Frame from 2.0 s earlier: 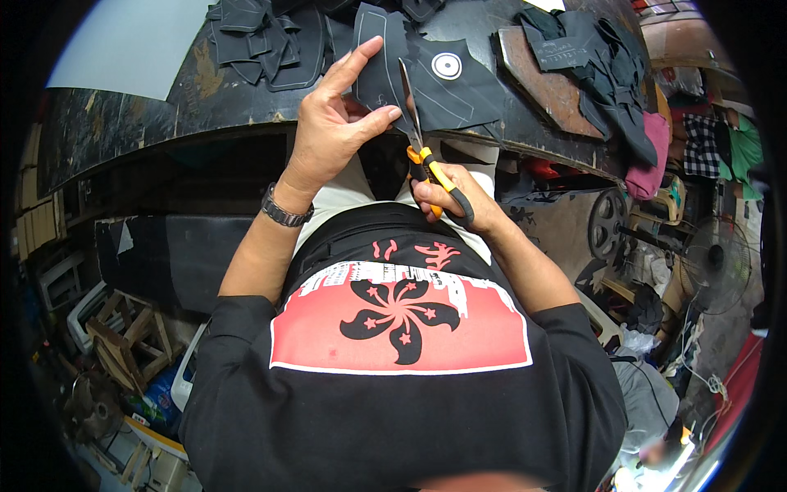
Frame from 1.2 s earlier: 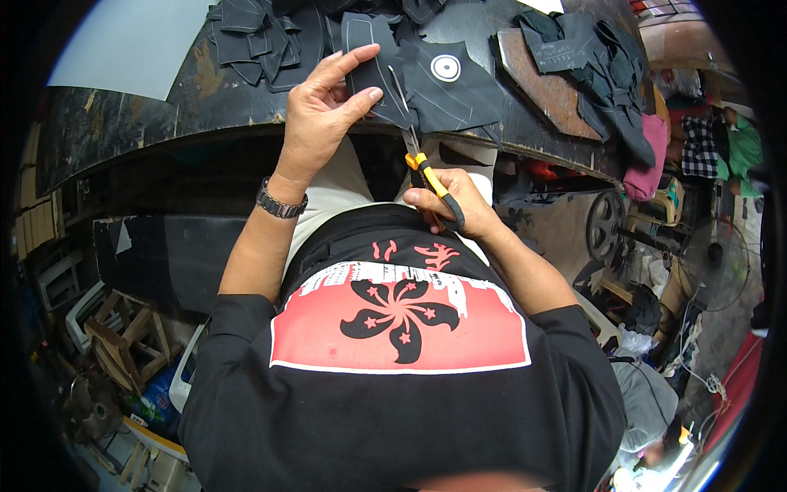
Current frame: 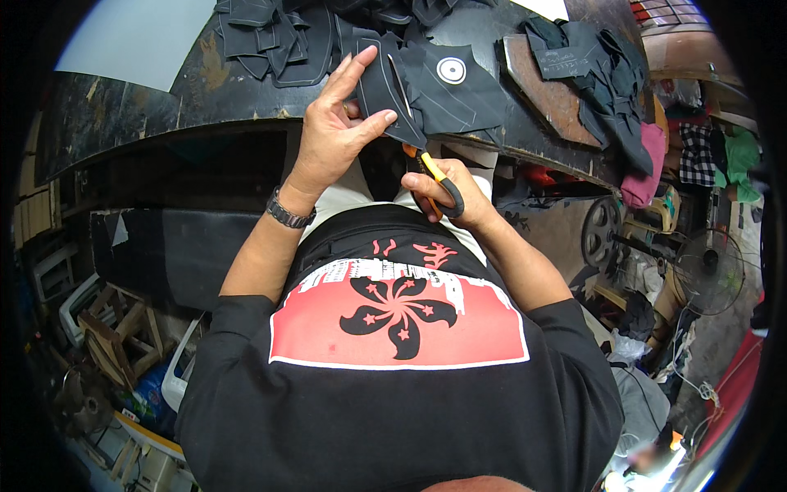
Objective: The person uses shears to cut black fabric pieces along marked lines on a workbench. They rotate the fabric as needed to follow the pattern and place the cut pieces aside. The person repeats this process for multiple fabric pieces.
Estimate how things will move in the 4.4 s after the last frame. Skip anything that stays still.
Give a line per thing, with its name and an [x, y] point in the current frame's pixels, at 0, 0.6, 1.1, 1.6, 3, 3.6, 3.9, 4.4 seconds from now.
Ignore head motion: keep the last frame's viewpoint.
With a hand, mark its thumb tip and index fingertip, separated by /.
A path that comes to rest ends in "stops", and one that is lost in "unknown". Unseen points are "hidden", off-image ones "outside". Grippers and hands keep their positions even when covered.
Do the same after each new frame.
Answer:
yellow and black shears: [419, 153] [426, 157] [431, 164] [435, 166] [423, 152] [419, 149] [426, 149] [476, 190]
curved black fabric piece with marked outline: [381, 86] [387, 92] [391, 98] [395, 102] [357, 135] [360, 140] [333, 109] [280, 5]
left hand: [394, 117]/[376, 50] [386, 105]/[375, 52] [394, 113]/[378, 56] [397, 118]/[383, 61] [363, 114]/[380, 98] [365, 121]/[383, 106] [342, 76]/[352, 48] [402, 79]/[412, 56]
right hand: [400, 176]/[416, 194] [399, 167]/[414, 189] [395, 156]/[408, 178] [393, 158]/[412, 177] [411, 188]/[433, 196] [408, 185]/[431, 194] [408, 185]/[426, 193] [481, 220]/[475, 235]

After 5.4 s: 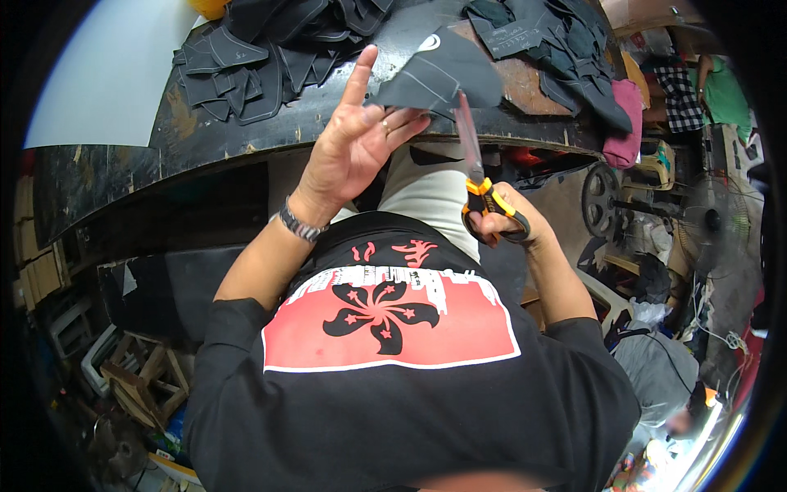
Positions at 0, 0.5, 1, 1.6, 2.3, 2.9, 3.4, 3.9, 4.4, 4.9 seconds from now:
yellow and black shears: [478, 184] [466, 181] [442, 159] [423, 144] [420, 150] [420, 158] [436, 167] [423, 180] stops
black fabric with round white disc: [440, 74] [433, 80] [393, 68] [370, 70] [368, 72] [366, 71] [359, 74] [360, 98] [368, 107] [367, 108]
left hand: [380, 116]/[380, 52] [335, 120]/[363, 96] [382, 101]/[369, 65] [368, 107]/[348, 56] [364, 107]/[342, 56] [361, 105]/[339, 53] [348, 108]/[318, 41] [351, 112]/[333, 69] [360, 130]/[348, 75] [359, 130]/[345, 75]
right hand: [481, 231]/[479, 227] [460, 226]/[467, 218] [433, 196]/[440, 204] [408, 178]/[414, 187] [410, 183]/[414, 191] [407, 194]/[416, 202] [444, 201]/[441, 211] [424, 215]/[437, 222] [419, 213]/[426, 217] [416, 215]/[432, 219]

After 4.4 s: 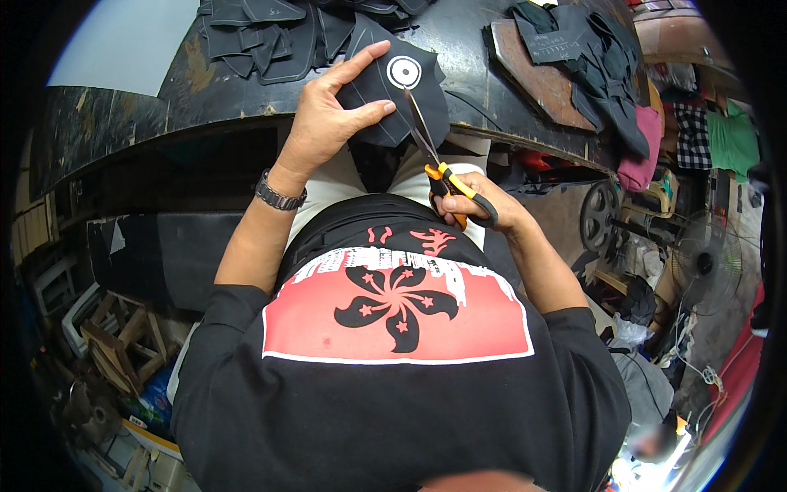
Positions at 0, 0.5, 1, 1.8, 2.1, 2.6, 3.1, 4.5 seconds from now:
yellow and black shears: [439, 170] [439, 170] [438, 172] [428, 156] [424, 153] [421, 150] [429, 151] [430, 168]
curved black fabric piece with marked outline: hidden hidden hidden [373, 95] [370, 86] [375, 96] [381, 107] [380, 119]
left hand: [391, 108]/[388, 50] [390, 108]/[384, 50] [386, 106]/[381, 49] [394, 113]/[384, 49] [381, 95]/[370, 36] [384, 99]/[372, 40] [380, 91]/[367, 31] [377, 92]/[366, 31]
right hand: [435, 202]/[440, 207] [433, 204]/[446, 210] [428, 209]/[446, 214] [417, 193]/[435, 201] [415, 188]/[436, 199] [407, 185]/[429, 195] [403, 169]/[417, 180] [397, 179]/[420, 198]

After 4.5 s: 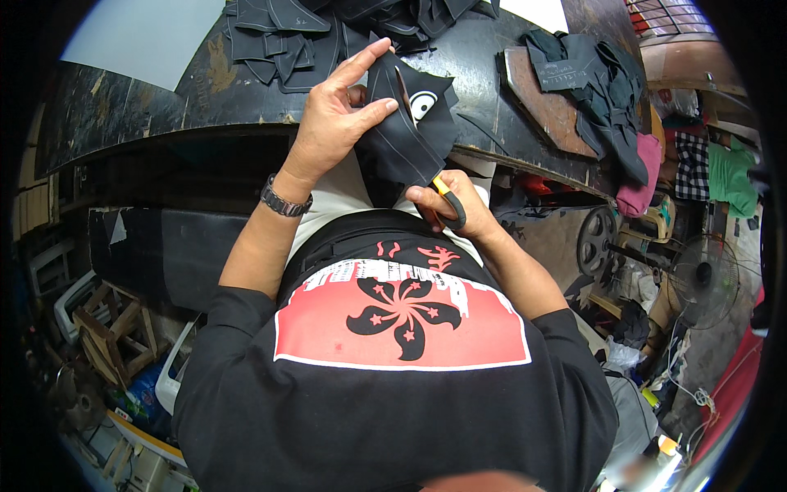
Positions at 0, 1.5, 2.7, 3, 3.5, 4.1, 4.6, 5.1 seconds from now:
yellow and black shears: [438, 182] [444, 118] [483, 78] [518, 94] [449, 120] [415, 157] stops
curved black fabric piece with marked outline: [395, 132] [377, 118] [431, 124] [432, 113] [366, 64] [336, 53] stops
left hand: [394, 105]/[388, 45] [382, 86]/[402, 64] [395, 143]/[407, 142] [429, 146]/[442, 93] [410, 110]/[403, 56] [392, 92]/[375, 34] [390, 97]/[373, 39] [388, 91]/[370, 32]
right hand: [407, 191]/[426, 210] [439, 148]/[445, 163] [444, 117]/[446, 115] [467, 111]/[466, 106] [420, 158]/[423, 157] [405, 194]/[413, 195] [401, 186]/[414, 191] [401, 193]/[416, 202]

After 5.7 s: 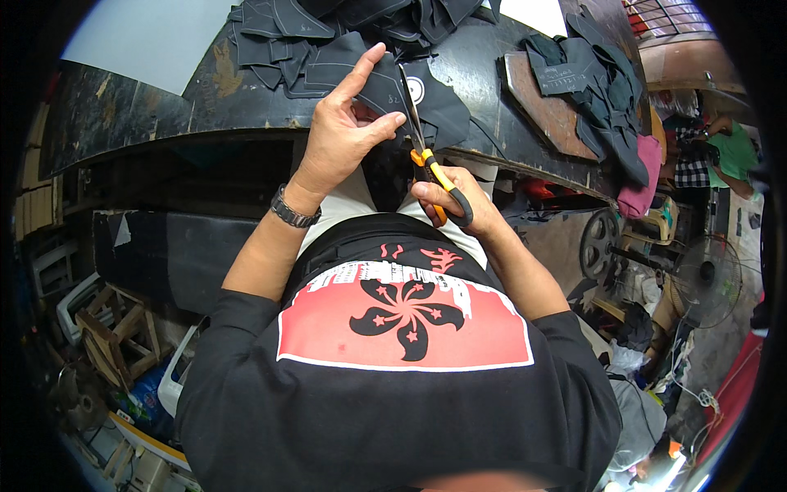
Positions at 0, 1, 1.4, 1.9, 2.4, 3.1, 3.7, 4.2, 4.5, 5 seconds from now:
yellow and black shears: [423, 155] [420, 167] [419, 158] [414, 151] [421, 162] [423, 175] [422, 170] [420, 158] [423, 162] [423, 150]
curved black fabric piece with marked outline: [348, 70] [350, 73] [357, 79] [365, 89] [370, 91] [378, 105] [385, 99] [384, 105] [388, 105] [394, 112]
left hand: [403, 119]/[385, 51] [399, 118]/[376, 48] [400, 117]/[386, 55] [396, 108]/[376, 56] [386, 107]/[378, 58] [394, 123]/[391, 66] [390, 105]/[380, 53] [394, 115]/[385, 58] [394, 114]/[381, 62] [400, 126]/[390, 73]
right hand: [409, 186]/[423, 200] [408, 199]/[425, 214] [406, 187]/[420, 204] [396, 176]/[407, 196] [415, 195]/[428, 209] [414, 205]/[430, 220] [408, 203]/[428, 217] [407, 191]/[422, 205] [406, 195]/[423, 210] [408, 180]/[424, 197]

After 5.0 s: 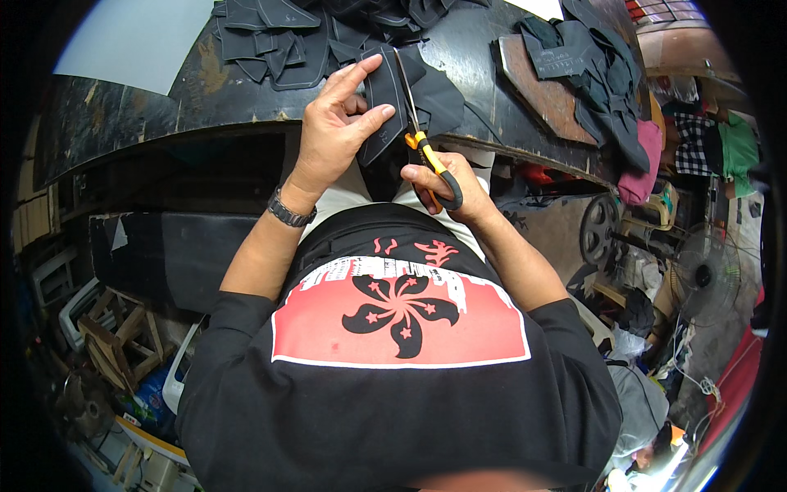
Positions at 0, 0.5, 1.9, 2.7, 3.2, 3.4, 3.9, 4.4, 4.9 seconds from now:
yellow and black shears: [417, 138] [425, 131] [526, 50] [514, 47] [500, 45] [498, 44] [483, 34] [463, 32] [470, 33]
black fabric with round white disc: [434, 97] [434, 97] [434, 97] [434, 97] [435, 97] [433, 98] [431, 95] [431, 83] [422, 68]
curved black fabric piece with marked outline: [385, 100] [393, 111] [261, 10] [270, 9] stops
left hand: [391, 114]/[379, 60] [397, 126]/[392, 71] outside [412, 97]/[419, 67] [400, 80]/[408, 67] [395, 83]/[402, 71] [395, 77]/[425, 50] [410, 67]/[396, 59] [394, 46]/[393, 39]
right hand: [402, 169]/[419, 185] [408, 160]/[424, 177] [490, 50]/[491, 59] [477, 51]/[479, 59] [463, 57]/[472, 69] [458, 60]/[469, 66] [451, 60]/[460, 68] [461, 64]/[473, 70] [472, 69]/[487, 61]

